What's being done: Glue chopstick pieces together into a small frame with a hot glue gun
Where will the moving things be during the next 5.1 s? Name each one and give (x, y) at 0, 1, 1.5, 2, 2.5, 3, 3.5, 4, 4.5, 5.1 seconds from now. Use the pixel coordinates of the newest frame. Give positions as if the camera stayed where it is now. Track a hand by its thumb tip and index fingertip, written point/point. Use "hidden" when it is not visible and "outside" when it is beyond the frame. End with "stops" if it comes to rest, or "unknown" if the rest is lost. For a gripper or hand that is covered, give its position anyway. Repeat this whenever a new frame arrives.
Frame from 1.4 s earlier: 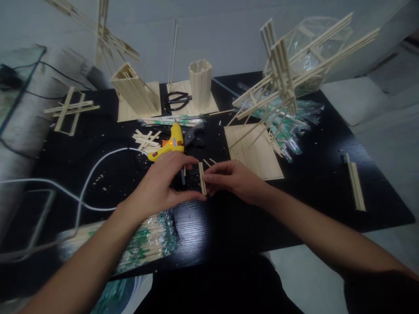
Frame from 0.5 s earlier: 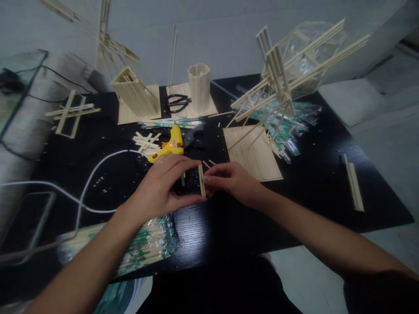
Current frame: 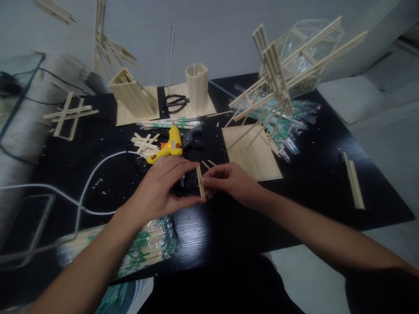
glued pair of short chopstick pieces: (200, 181) (202, 188) (202, 189) (204, 191) (206, 194) (205, 188) stops
left hand: (203, 199)/(199, 167) (207, 209)/(201, 171) (208, 210)/(202, 170) (207, 212)/(205, 174) (209, 217)/(208, 175) (208, 210)/(205, 168) (206, 208)/(204, 171) (207, 205)/(204, 169) stops
right hand: (200, 183)/(201, 185) (204, 190)/(198, 193) (203, 185)/(195, 187) (204, 182)/(199, 184) (205, 180)/(201, 185) (204, 181)/(200, 184) stops

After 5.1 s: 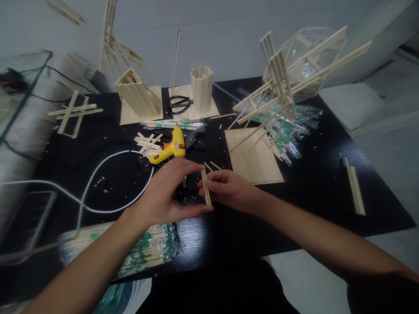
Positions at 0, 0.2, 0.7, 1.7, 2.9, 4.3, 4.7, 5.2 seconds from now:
glued pair of short chopstick pieces: (206, 188) (206, 187) (206, 188) (207, 188) (199, 180) (199, 182) stops
left hand: (210, 206)/(206, 170) (210, 206)/(206, 171) (209, 204)/(205, 170) (209, 205)/(205, 172) (196, 181)/(196, 167) (191, 177)/(192, 179) (192, 177)/(194, 180) (196, 182)/(196, 184)
right hand: (206, 183)/(200, 187) (207, 183)/(200, 187) (206, 184)/(200, 187) (206, 185)/(201, 189) (197, 194)/(197, 190) (197, 193)/(198, 196) (196, 197)/(197, 196) (199, 191)/(198, 198)

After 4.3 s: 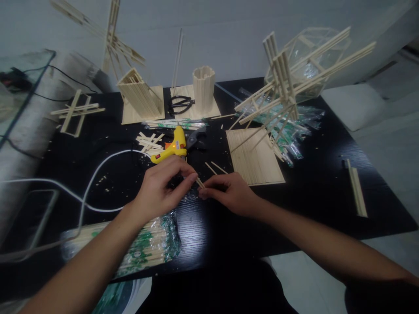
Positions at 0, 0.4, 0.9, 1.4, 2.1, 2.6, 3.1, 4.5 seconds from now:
yellow hot glue gun: (177, 144) (177, 144) (177, 144) (177, 144) (177, 144) (177, 144) (177, 144) (178, 153)
glued pair of short chopstick pieces: (200, 182) (200, 183) (201, 185) (198, 179) (145, 139) (145, 139) hidden hidden
left hand: (193, 177)/(194, 178) (194, 177)/(195, 180) (197, 182)/(198, 184) (190, 174)/(190, 178) (140, 137)/(139, 141) (143, 144)/(143, 140) (167, 161)/(172, 141) (171, 166)/(173, 153)
right hand: (198, 193)/(199, 196) (197, 197)/(198, 196) (200, 191)/(199, 198) (201, 188)/(200, 194) (205, 181)/(207, 181) (200, 191)/(192, 180) (190, 204)/(183, 183) (193, 201)/(187, 187)

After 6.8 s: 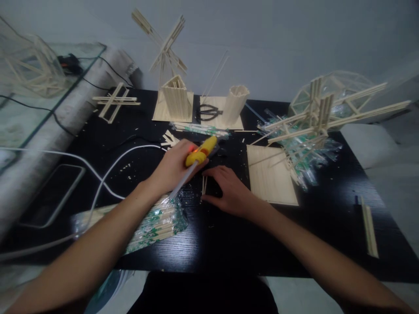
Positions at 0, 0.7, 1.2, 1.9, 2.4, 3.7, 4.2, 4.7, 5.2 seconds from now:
short chopstick piece: (206, 186) (215, 191) (214, 191) (229, 174) (233, 168) (215, 186) (213, 185) (215, 191) (216, 188)
left hand: (206, 161)/(198, 159) (210, 166)/(203, 167) (208, 163)/(199, 165) (206, 161)/(200, 163) (206, 162)/(199, 163) (216, 174)/(207, 171) (215, 170)/(205, 168) (219, 178)/(211, 172) (219, 181)/(214, 176)
right hand: (203, 198)/(202, 178) (214, 208)/(213, 182) (214, 201)/(212, 181) (230, 183)/(231, 168) (232, 182)/(235, 157) (217, 193)/(218, 200) (216, 205)/(216, 176) (215, 209)/(216, 175) (214, 209)/(218, 175)

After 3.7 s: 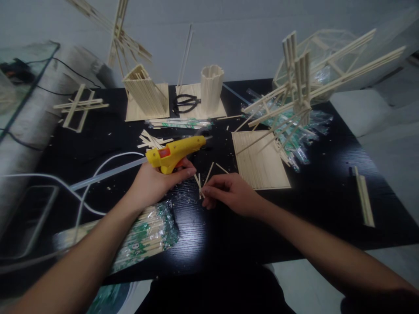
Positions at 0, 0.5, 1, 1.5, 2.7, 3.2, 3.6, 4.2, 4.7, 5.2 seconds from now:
yellow hot glue gun: (174, 152) (169, 150) (177, 154) (180, 156) (178, 163) (180, 164) (181, 164) (178, 161) (175, 157) (178, 148)
short chopstick piece: (198, 183) (196, 182) (199, 188) (200, 185) (220, 160) (221, 160) (219, 162) (216, 167) (215, 170) (218, 162)
left hand: (196, 171)/(189, 169) (195, 167)/(185, 166) (200, 174)/(193, 169) (201, 178)/(195, 173) (179, 168)/(177, 180) (181, 169)/(175, 181) (182, 168)/(175, 181) (181, 164)/(172, 177) (179, 160)/(171, 175) unknown
right hand: (199, 192)/(203, 198) (201, 204)/(197, 173) (199, 209)/(196, 171) (199, 208)/(198, 171) (217, 181)/(221, 147) (217, 183)/(221, 148) (216, 185)/(219, 150) (215, 190)/(215, 154) (214, 193)/(214, 157) (215, 184)/(219, 151)

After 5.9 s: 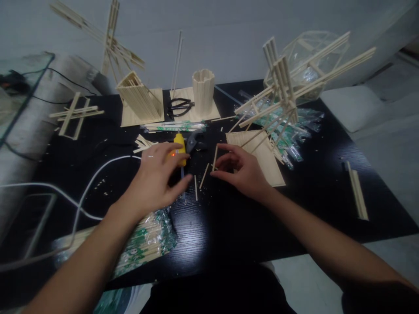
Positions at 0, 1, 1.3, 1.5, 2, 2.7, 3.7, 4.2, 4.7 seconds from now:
short chopstick piece: (215, 158) (204, 174) (204, 175) (203, 176) (203, 178) (206, 181) stops
short chopstick piece: (196, 188) (200, 176) (201, 176) (201, 177) (201, 179) (204, 182) stops
left hand: (187, 176)/(187, 157) (202, 194)/(200, 163) (202, 194)/(201, 163) (202, 195)/(202, 163) (201, 197)/(202, 165) (203, 206)/(205, 165) (204, 204)/(206, 168) stops
right hand: (210, 175)/(216, 147) (204, 196)/(203, 162) (203, 198)/(202, 164) (203, 199)/(201, 164) (204, 203)/(200, 164) (203, 187)/(203, 186) (203, 192)/(203, 189) stops

